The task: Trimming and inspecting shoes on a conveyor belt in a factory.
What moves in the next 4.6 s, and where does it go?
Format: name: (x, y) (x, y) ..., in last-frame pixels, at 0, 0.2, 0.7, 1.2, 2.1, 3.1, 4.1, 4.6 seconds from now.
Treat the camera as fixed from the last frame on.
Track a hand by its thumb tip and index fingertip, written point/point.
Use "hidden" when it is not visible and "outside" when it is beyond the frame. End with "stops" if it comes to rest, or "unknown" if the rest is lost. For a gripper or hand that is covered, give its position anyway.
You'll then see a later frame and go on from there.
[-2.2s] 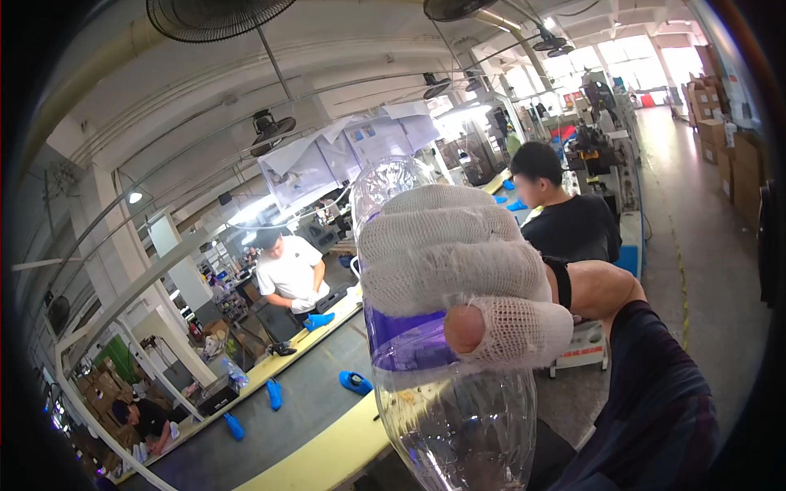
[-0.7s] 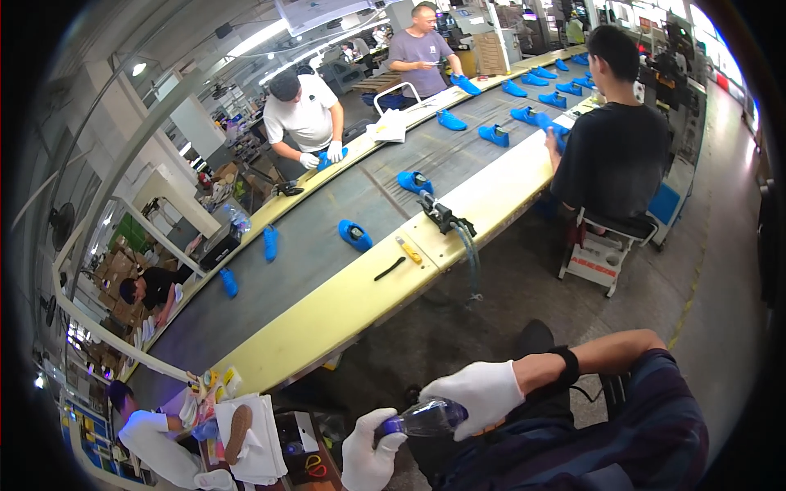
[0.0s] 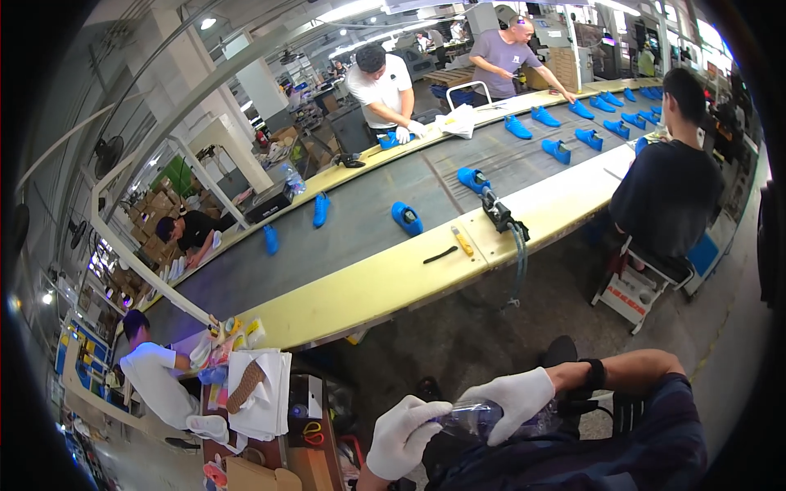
clear plastic bottle with purple label: (489, 419) (487, 416) (488, 422) (421, 392) (304, 407) hidden hidden hidden
left hand: (438, 418)/(444, 402) (442, 416)/(446, 400) (451, 425)/(450, 407) (389, 421)/(398, 425) (301, 398)/(304, 394) (435, 405)/(436, 404) (430, 416)/(426, 411) (425, 423)/(424, 419)
right hand: (490, 439)/(461, 414) (490, 438)/(459, 413) (494, 442)/(466, 411) (479, 389)/(467, 365) (479, 397)/(475, 385) (498, 392)/(498, 381) (496, 407)/(503, 402) (496, 404)/(502, 399)

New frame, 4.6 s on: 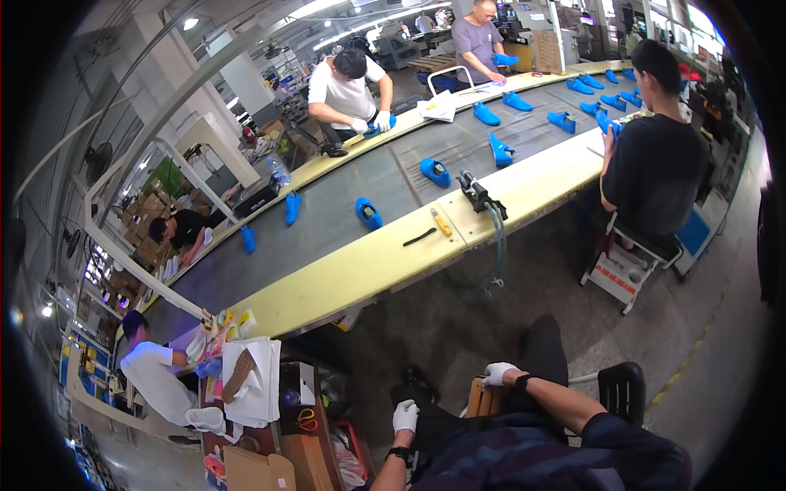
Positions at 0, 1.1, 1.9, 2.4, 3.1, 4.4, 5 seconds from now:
left hand: (413, 405)/(412, 401) (240, 358)/(241, 335) (259, 364)/(259, 340) (309, 388)/(310, 362) (380, 374)/(385, 360) (381, 300)/(367, 289) (376, 310)/(371, 296)
right hand: (482, 384)/(488, 380) (583, 309)/(484, 185) (475, 241)/(433, 165) (474, 237)/(449, 192) (440, 279)/(436, 272) (434, 286)/(437, 275) (433, 292)/(439, 282)

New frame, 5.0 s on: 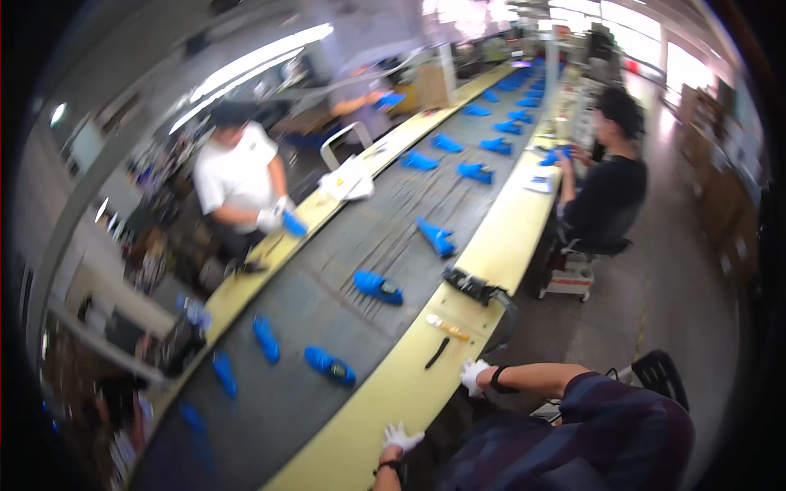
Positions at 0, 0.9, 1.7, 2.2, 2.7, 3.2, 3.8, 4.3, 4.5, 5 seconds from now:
blue sneaker: (329, 366) (329, 366) (320, 358) (362, 363) (380, 353) (382, 357) (385, 354) (404, 351) (401, 355) (371, 336)
left hand: (425, 433)/(400, 419) (427, 425)/(403, 419) (343, 362)/(322, 372) (379, 381)/(355, 378) (399, 380)/(384, 379) (401, 385)/(384, 381) (402, 383)/(382, 379) (413, 350)/(390, 356) (405, 351)/(399, 358) (342, 341)/(387, 334)
right hand: (474, 392)/(470, 379) (474, 380)/(474, 372) (474, 400)/(478, 392) (426, 357)/(425, 351) (387, 378)/(383, 371) (386, 384)/(384, 380) (408, 385)/(393, 375) (427, 366)/(424, 362) (424, 364)/(420, 360) (423, 339)/(415, 339)

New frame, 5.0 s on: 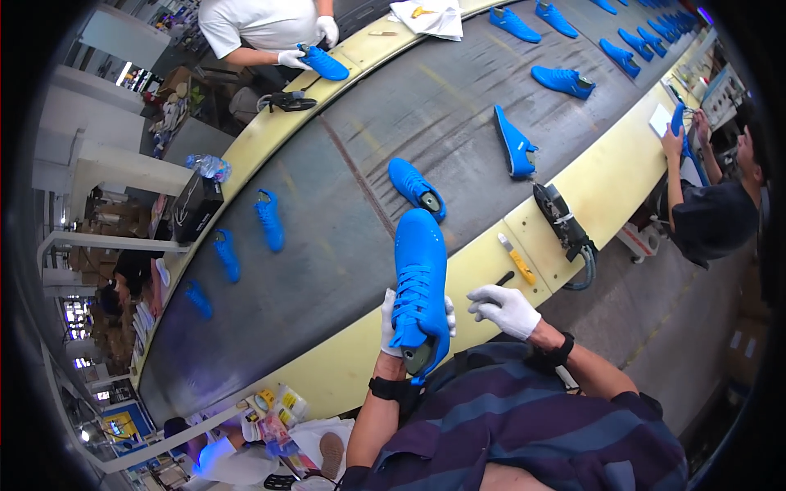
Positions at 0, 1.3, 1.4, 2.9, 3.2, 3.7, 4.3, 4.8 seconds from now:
blue sneaker: (420, 292) (447, 297) (448, 296) (471, 296) (469, 297) (480, 284) stops
black handheld iron with hose: (561, 218) (553, 214) (552, 217) (509, 278) (542, 261) (554, 273) (522, 274) (536, 291)
left hand: (379, 289)/(441, 292) (423, 288)/(451, 286) (425, 287)/(453, 286) (453, 280)/(477, 273) (450, 282)/(466, 284) (470, 295)/(450, 295) (447, 283)/(448, 275) (449, 283)/(449, 275)
right hand: (483, 306)/(472, 299) (545, 216)/(553, 207) (543, 218)/(552, 209) (501, 289)/(514, 279) (531, 270)/(543, 263) (548, 287)/(554, 277) (514, 279)/(522, 278) (530, 297)/(536, 298)

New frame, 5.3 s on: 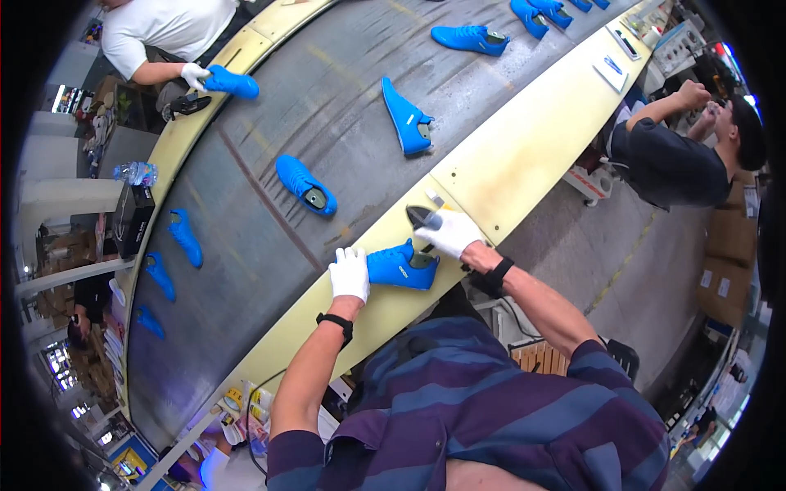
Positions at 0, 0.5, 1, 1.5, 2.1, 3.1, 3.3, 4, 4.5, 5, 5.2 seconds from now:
blue sneaker: (393, 266) (395, 261) (396, 256) (377, 279) (294, 299) (245, 266) stops
blue sneaker: (306, 185) (306, 185) (306, 185) (306, 185) (306, 185) (300, 188) (299, 203) (366, 256) (373, 276) (365, 301) (368, 302)
black handheld iron with hose: (432, 225) (486, 171) (518, 171) stops
left hand: (360, 273)/(360, 254) (401, 256)/(407, 271) (388, 244)/(397, 247) (345, 257)/(383, 247) (303, 306)/(324, 292) (289, 283)/(302, 275) (286, 288)/(296, 281) (348, 271)/(373, 250) (334, 276)/(402, 259) (333, 298)/(401, 278) (340, 301)/(404, 281)
right hand: (417, 232)/(431, 226) (478, 168)/(490, 156) (477, 248)/(475, 242) (464, 261)/(464, 254) (420, 283)/(424, 276) (314, 206)/(326, 180) (306, 214)/(320, 201) (421, 307)/(403, 265) (464, 290)/(457, 272) (456, 305)/(449, 285) (457, 309)/(451, 289)

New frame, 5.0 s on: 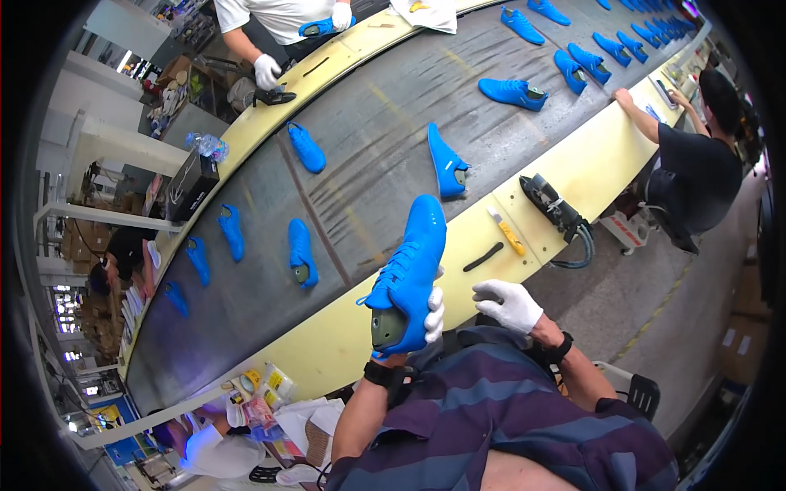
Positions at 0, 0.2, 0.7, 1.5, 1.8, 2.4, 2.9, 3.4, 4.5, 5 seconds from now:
blue sneaker: (408, 276) (409, 279) (430, 275) (429, 259) (439, 241) (440, 246) (436, 249) (446, 256) (430, 257) (431, 256)
black handheld iron with hose: (550, 204) (550, 204) (550, 204) (550, 204) (550, 204) (550, 204) (550, 204) (548, 198) (446, 263) (454, 275)
left hand: (380, 274)/(439, 266) (385, 278)/(441, 270) (414, 263)/(443, 275) (432, 295)/(418, 283) (438, 280)/(426, 272) (441, 283)/(430, 274) (441, 284)/(421, 270) (445, 294)/(419, 275) (420, 283)/(412, 275) (420, 283)/(413, 277)
right hand: (481, 306)/(478, 289) (481, 310)/(478, 293) (477, 311)/(475, 299) (422, 295)/(424, 288) (426, 276)/(428, 273) (433, 280)/(432, 275) (445, 283)/(436, 277) (547, 193)/(555, 181) (428, 277)/(441, 271) (437, 291)/(452, 282)

